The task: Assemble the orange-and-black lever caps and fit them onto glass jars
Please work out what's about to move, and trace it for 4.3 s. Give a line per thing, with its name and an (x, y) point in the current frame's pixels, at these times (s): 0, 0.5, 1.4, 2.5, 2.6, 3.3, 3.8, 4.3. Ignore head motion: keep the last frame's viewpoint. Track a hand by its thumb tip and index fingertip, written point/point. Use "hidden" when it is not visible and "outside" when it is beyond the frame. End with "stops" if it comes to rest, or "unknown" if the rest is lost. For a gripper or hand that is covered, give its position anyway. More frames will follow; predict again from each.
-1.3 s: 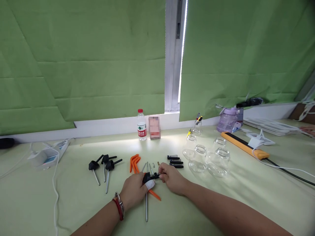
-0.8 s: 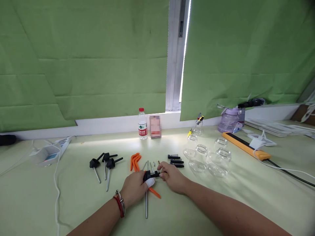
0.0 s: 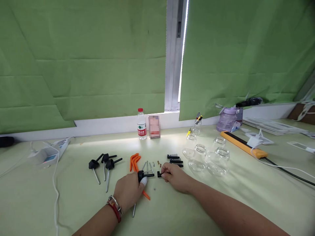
small black plastic spout cover: (159, 174) (172, 168) (177, 170) (171, 163) (171, 163) (175, 166) (179, 168) (179, 168)
left hand: (144, 177)/(138, 184) (145, 178)/(137, 184) (145, 178)/(137, 184) (144, 178)/(138, 183) (144, 178)/(138, 184) (144, 180)/(137, 185) (143, 180)/(138, 184) (143, 183)/(138, 186)
right hand: (164, 175)/(163, 175) (177, 168)/(176, 168) (178, 169)/(181, 169) (166, 164)/(168, 152) (165, 163)/(167, 151) (164, 173)/(161, 163) (160, 178)/(158, 176) (158, 178)/(159, 179)

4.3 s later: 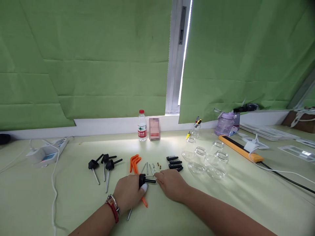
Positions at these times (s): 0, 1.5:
black cap with orange lever and metal tube: (142, 180) (149, 188)
left hand: (143, 184)/(139, 187) (146, 194)/(147, 191)
right hand: (159, 179)/(159, 180) (156, 198)/(149, 175)

